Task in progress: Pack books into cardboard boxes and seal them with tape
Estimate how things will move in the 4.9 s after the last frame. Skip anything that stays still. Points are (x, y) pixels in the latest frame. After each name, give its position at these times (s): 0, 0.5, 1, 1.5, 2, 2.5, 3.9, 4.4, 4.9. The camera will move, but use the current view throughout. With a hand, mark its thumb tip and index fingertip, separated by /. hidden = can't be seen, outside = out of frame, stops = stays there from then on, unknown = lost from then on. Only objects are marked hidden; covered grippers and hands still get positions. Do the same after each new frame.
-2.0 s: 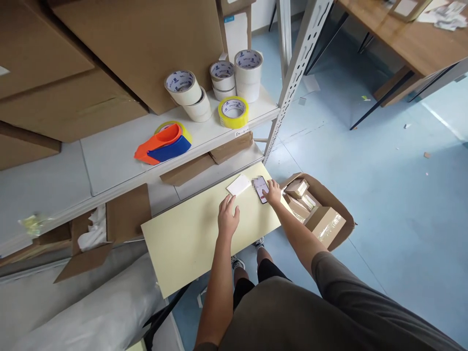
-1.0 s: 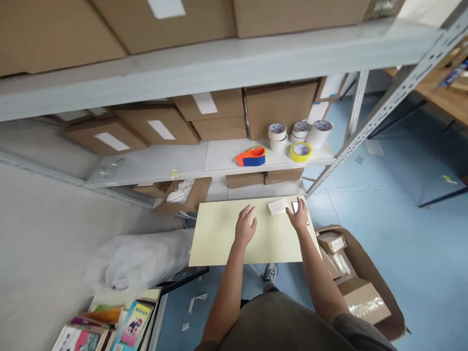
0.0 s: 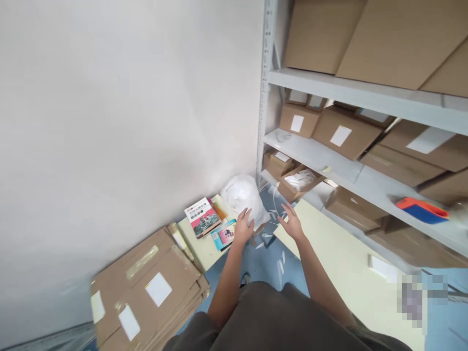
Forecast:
white and pink paperback book: (203, 216) (203, 216) (203, 216) (203, 219) (196, 225) (195, 219) (363, 236) (360, 225) (373, 221)
left hand: (252, 221)/(252, 210) (220, 226)/(217, 216) (204, 240)/(198, 233) (201, 233)/(200, 229) (198, 234)/(195, 235) (189, 237)/(188, 235) (338, 236)/(338, 226) (344, 229)/(347, 220) (362, 223)/(363, 211)
right hand: (280, 217)/(281, 205) (247, 211)/(245, 200) (223, 220)/(219, 211) (218, 228)/(214, 221) (215, 232)/(211, 227) unknown

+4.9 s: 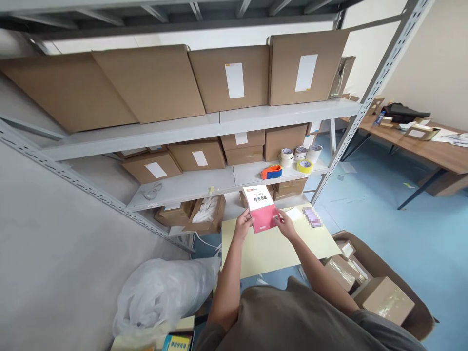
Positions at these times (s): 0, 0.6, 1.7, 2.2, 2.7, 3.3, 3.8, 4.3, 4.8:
white and pink paperback book: (261, 208) (267, 197) (270, 229) (268, 235) (236, 232) stops
orange and blue tape dispenser: (271, 173) (271, 173) (271, 173) (271, 173) (271, 173) (271, 173) (271, 173) (270, 171) (277, 188)
left hand: (257, 218)/(253, 205) (270, 215)/(264, 202) (263, 236)/(259, 230) (265, 249)/(263, 246) (235, 247)/(231, 244) (238, 235)/(234, 228) (269, 205)/(265, 197) (267, 205)/(262, 198) (253, 216)/(251, 210)
right hand: (272, 220)/(271, 210) (272, 220)/(268, 211) (279, 229)/(278, 226) (279, 240)/(279, 240) (245, 239)/(246, 238) (257, 224)/(258, 219) (285, 198)/(284, 191) (272, 176)/(268, 169) (280, 193)/(277, 189)

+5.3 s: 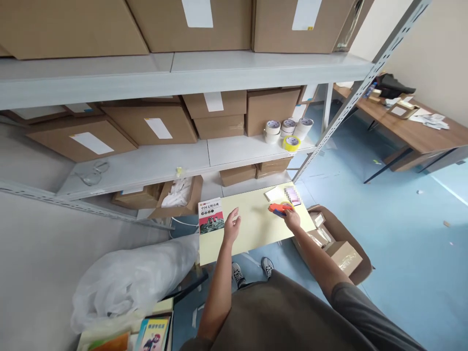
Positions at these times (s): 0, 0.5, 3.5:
orange and blue tape dispenser: (281, 209) (289, 218) hidden
left hand: (240, 216)/(239, 209) (252, 223)/(248, 217) outside

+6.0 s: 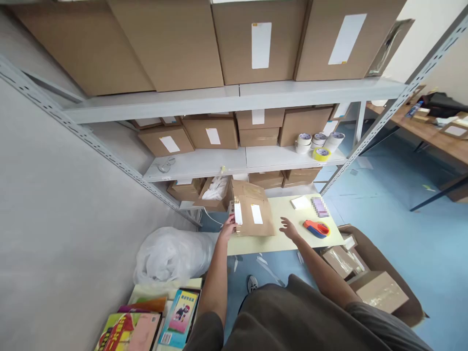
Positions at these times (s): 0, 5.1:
cardboard box with white labels: (252, 209) (273, 228)
left hand: (239, 224)/(236, 216) (261, 220)/(253, 217)
right hand: (277, 231)/(276, 220) (290, 220)/(292, 219)

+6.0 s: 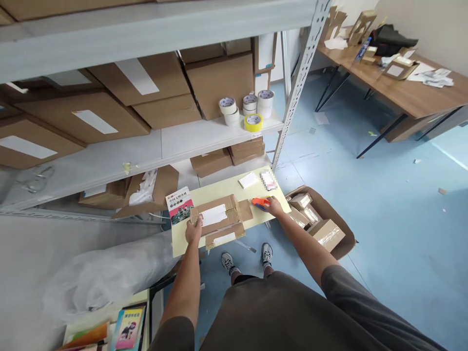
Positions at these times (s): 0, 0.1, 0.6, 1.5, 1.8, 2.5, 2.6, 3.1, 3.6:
orange and blue tape dispenser: (261, 203) (262, 203) (262, 198) (223, 221) (224, 220) (220, 220) (226, 216) stops
cardboard box with white labels: (219, 218) (220, 219) (223, 219) (222, 227) (220, 229) (220, 230) (220, 228) (222, 228) (224, 225)
left hand: (200, 217)/(194, 221) (200, 217)/(194, 221) (205, 217)/(199, 221) (205, 222)/(198, 217) (207, 215)/(215, 223) (198, 216)/(199, 215) (189, 220)/(190, 220) (189, 223)/(192, 228) (199, 219)/(204, 220)
right hand: (264, 206)/(265, 200) (264, 209)/(264, 203) (265, 205)/(265, 201) (225, 224)/(230, 217) (226, 224)/(230, 217) (222, 221)/(232, 217) (226, 219)/(236, 214) (227, 218)/(236, 213) (228, 215)/(236, 212)

